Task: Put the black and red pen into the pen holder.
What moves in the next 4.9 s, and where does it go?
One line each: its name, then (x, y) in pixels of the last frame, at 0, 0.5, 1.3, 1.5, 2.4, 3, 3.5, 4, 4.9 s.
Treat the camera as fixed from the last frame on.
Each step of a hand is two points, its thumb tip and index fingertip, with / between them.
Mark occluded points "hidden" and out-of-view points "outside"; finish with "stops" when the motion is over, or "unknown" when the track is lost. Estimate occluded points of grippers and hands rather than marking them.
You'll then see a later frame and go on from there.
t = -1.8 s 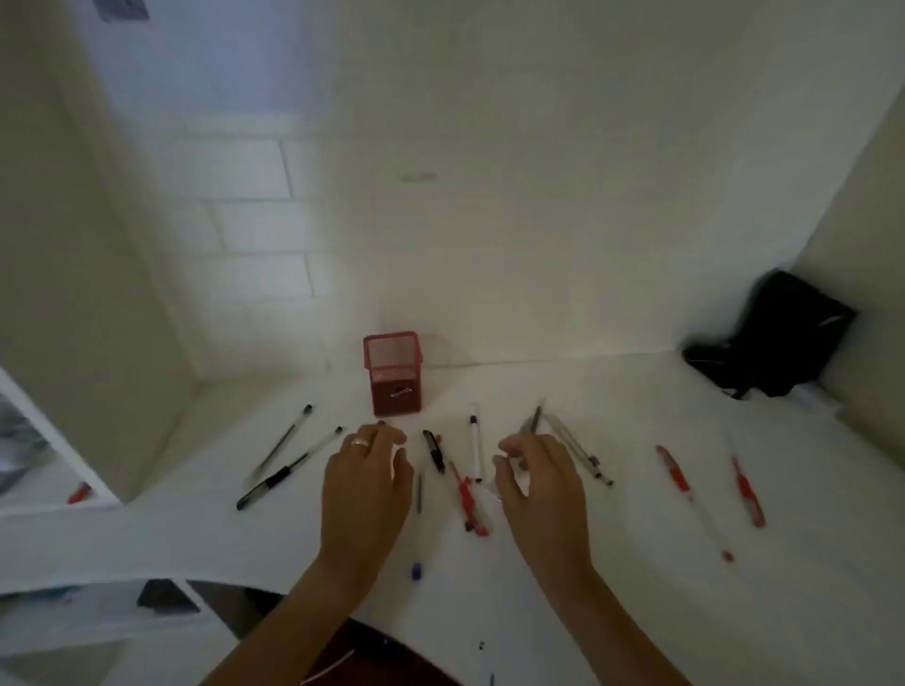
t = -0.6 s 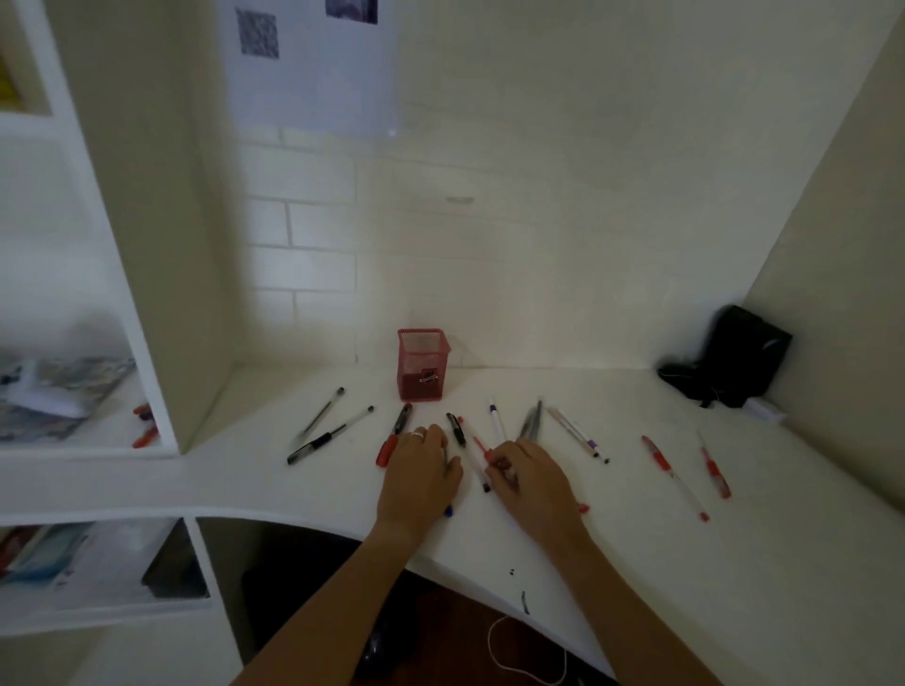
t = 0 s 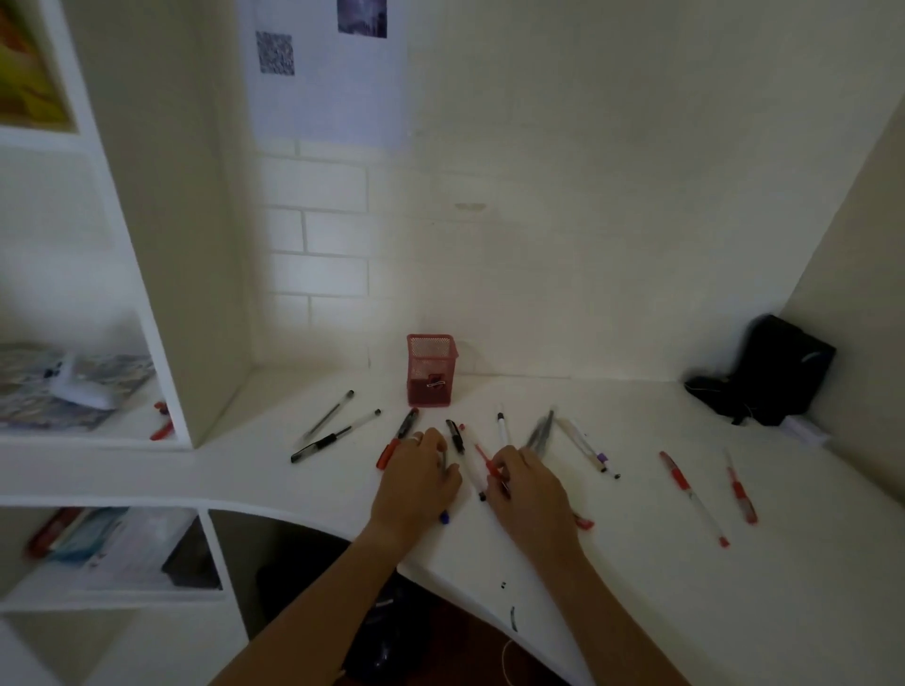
clear pen with blue end: (444, 478) (446, 442) (467, 423) (471, 435) (489, 454) (495, 338) (449, 293) hidden hidden
red capped gel pen: (488, 461) (501, 420) (498, 419) (480, 428) (498, 460) (494, 361) (448, 315) (435, 319) (444, 356)
black capped gel pen: (464, 457) (464, 457) (464, 457) (464, 457) (480, 434) (503, 323) (455, 284) (432, 304) (425, 345)
left hand: (455, 462)/(444, 461) (449, 446)/(447, 444) (471, 400)/(473, 407) (476, 408)/(485, 412) (477, 431)/(473, 442) (433, 411)/(442, 425) (437, 416)/(455, 440) (438, 416)/(456, 442) (439, 425)/(448, 438)
right hand: (494, 475)/(496, 472) (514, 458)/(508, 444) (501, 384)/(505, 378) (482, 397)/(482, 389) (494, 400)/(501, 410) (499, 306)/(507, 325) (450, 274)/(463, 284) (429, 293)/(438, 300) (433, 345)/(469, 331)

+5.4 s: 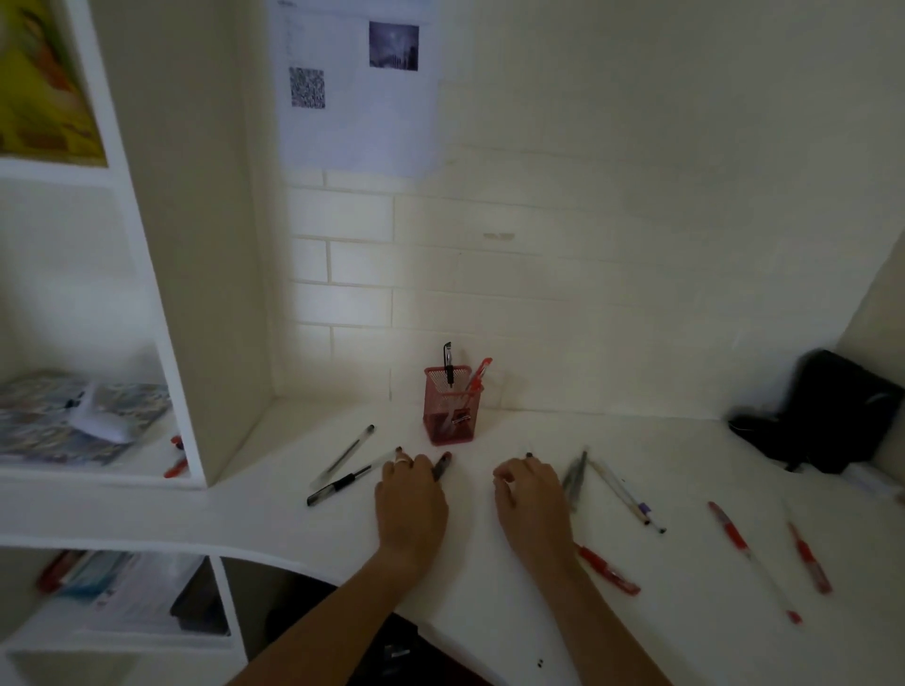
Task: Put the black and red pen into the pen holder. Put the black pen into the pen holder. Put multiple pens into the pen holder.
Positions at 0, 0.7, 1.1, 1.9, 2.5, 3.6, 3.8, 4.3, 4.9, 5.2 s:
red mesh pen holder: (451, 406) (451, 406) (457, 405) (476, 446) (471, 442) (481, 448) stops
red capped gel pen: (471, 392) (471, 392) (473, 384) hidden hidden (491, 403) stops
black capped gel pen: (450, 379) (450, 379) (448, 376) (459, 410) (457, 408) stops
red and black marker: (434, 474) (505, 467) (523, 438) (487, 411) (487, 402) hidden hidden hidden hidden hidden
pair of black pens: (349, 468) (349, 468) (349, 468) (349, 468) (349, 468) (418, 440) (446, 426) (493, 407) (505, 411) (505, 411)
left hand: (428, 474)/(427, 469) (473, 447)/(468, 435) (440, 408)/(452, 406) (457, 441)/(460, 422) (463, 443)/(446, 413) (415, 414)/(431, 420) (452, 400)/(460, 418) (476, 419)/(472, 417) (536, 459)/(549, 454) (540, 477)/(542, 470)
right hand: (503, 483)/(498, 482) (497, 460)/(492, 450) (516, 449)/(522, 439) (493, 393)/(493, 398) (486, 405)/(487, 392) (464, 453)/(464, 415) (441, 455)/(440, 433) (475, 384)/(485, 405) (550, 471)/(570, 466) (560, 456)/(572, 470)

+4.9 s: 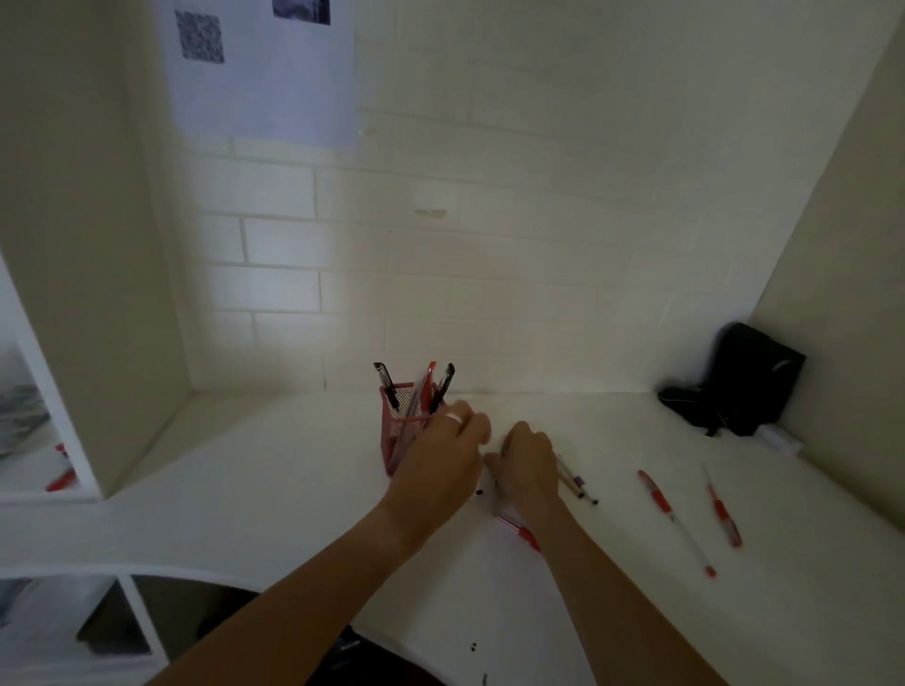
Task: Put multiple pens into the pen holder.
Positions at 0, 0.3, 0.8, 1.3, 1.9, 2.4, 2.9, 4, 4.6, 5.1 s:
white pen with dark band: (479, 467) (480, 455) (482, 439) (406, 348) (413, 388) stops
pair of grey pens: (500, 454) (498, 453) (507, 460) (504, 418) (458, 360) (421, 373) (407, 368) (426, 384) (427, 397) (453, 408)
beige and white pen pair: (573, 481) (573, 481) (573, 481) (573, 481) (573, 481) (573, 481) (573, 481) (573, 481) (573, 481) (553, 471)
left hand: (471, 442)/(484, 436) (479, 459)/(481, 452) (488, 462)/(474, 458) (415, 368)/(405, 379) (396, 393)/(394, 397) (398, 398)/(397, 374) (411, 377)/(402, 384) (412, 395)/(417, 395) (426, 407)/(418, 404) (433, 414)/(419, 416)
right hand: (490, 452)/(509, 446) (498, 437)/(512, 450) (502, 462)/(507, 466) (500, 415)/(503, 421) (471, 344)/(470, 343) (421, 367)/(431, 373) (422, 368)/(428, 378) (468, 342)/(463, 343) (444, 368)/(438, 364) (546, 457)/(552, 451)

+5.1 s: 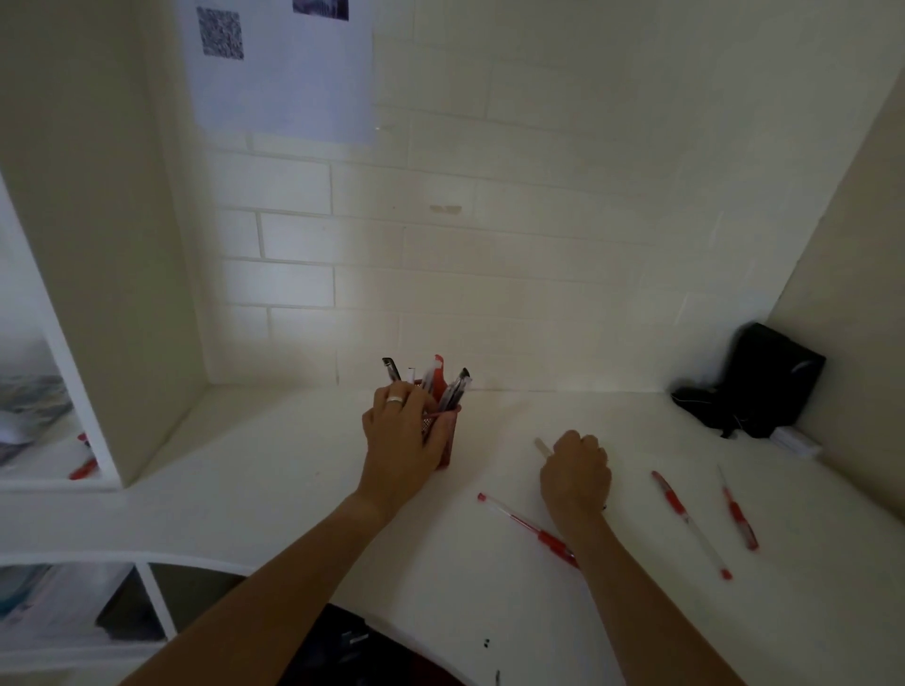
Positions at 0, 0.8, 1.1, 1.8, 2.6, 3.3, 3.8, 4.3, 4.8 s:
beige and white pen pair: (566, 470) (543, 431) (517, 344) (519, 388) (528, 341) (453, 389) (455, 402) stops
red capped gel pen: (534, 530) (534, 530) (534, 530) (534, 530) (534, 530) (534, 530) (548, 538) (533, 494) (598, 483)
red capped gel pen: (690, 523) (690, 523) (690, 523) (690, 523) (690, 523) (690, 523) (690, 523) (690, 523) (663, 494)
left hand: (447, 410)/(432, 412) (450, 417)/(444, 419) (457, 422)/(450, 416) (465, 423)/(447, 397) (463, 438)/(435, 425) (455, 419)/(445, 402) (456, 423)/(443, 416) (462, 450)/(469, 410) (531, 483)/(564, 452)
right hand: (558, 456)/(564, 450) (533, 421)/(537, 426) (520, 335)/(518, 338) (521, 374)/(513, 388) (531, 338)/(569, 300) (458, 387)/(453, 381) (514, 495)/(507, 493) (491, 483)/(496, 478) (611, 452)/(603, 454)

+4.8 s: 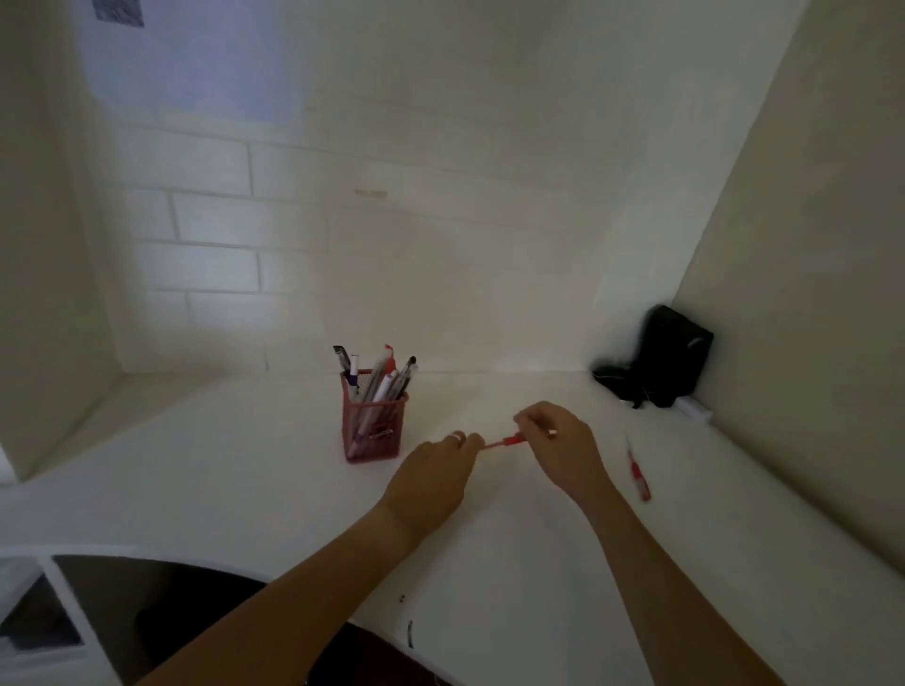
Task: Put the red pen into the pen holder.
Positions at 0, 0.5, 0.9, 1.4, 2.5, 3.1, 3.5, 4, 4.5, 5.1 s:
red capped gel pen: (498, 444) (526, 431) (530, 432) (512, 425) (414, 335) (314, 326) (331, 343) hidden hidden hidden
red capped gel pen: (568, 455) (545, 431) (531, 419) (508, 425) (434, 340) (368, 334) (371, 353) hidden hidden hidden
red gel pen with clear barrel: (636, 470) (636, 470) (636, 470) (624, 465) (440, 341) (382, 332) (381, 354) hidden hidden hidden
left hand: (452, 453)/(483, 424) (512, 464)/(508, 465) (501, 458)/(507, 460) (495, 461)/(500, 461) (426, 371)/(431, 371) (354, 363)/(363, 364) (365, 368)/(364, 378) (371, 369)/(358, 358) (391, 389)/(350, 342) (384, 401)/(313, 323)
right hand: (526, 422)/(519, 424) (547, 424)/(542, 427) (535, 412)/(529, 406) (617, 465)/(628, 467) (442, 348)/(435, 345) (372, 329)/(371, 332) (369, 353)/(380, 350) (372, 347)/(388, 317) (377, 341)/(383, 324) (342, 353)/(361, 334)

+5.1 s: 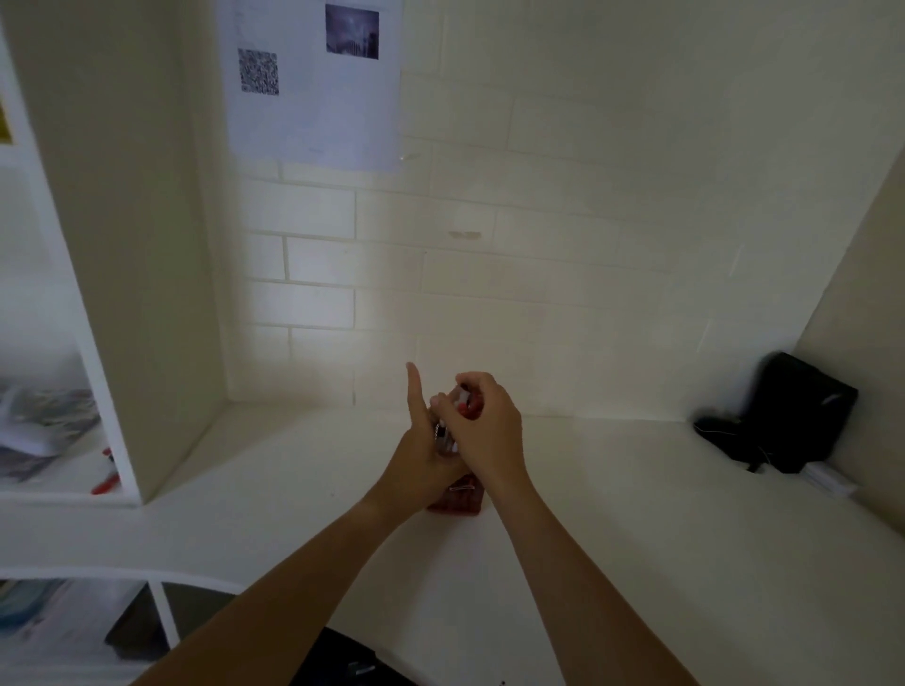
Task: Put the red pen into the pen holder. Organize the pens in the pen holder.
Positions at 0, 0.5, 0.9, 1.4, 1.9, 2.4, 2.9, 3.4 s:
red mesh pen holder: (458, 484) (458, 484) (458, 484) (456, 462) (440, 411) (430, 403) stops
left hand: (477, 449)/(409, 365) (477, 452)/(470, 416) (483, 444)/(472, 405) (460, 469)/(459, 426) (437, 409)/(429, 368) (416, 421)/(415, 366) (412, 416)/(407, 367) (416, 422)/(400, 382)
right hand: (437, 397)/(455, 377) (462, 389)/(466, 386) (454, 363)/(471, 364) (461, 487)/(462, 451) (442, 424)/(454, 393) (438, 421)/(452, 382) (440, 425)/(452, 383) (435, 429)/(444, 401)

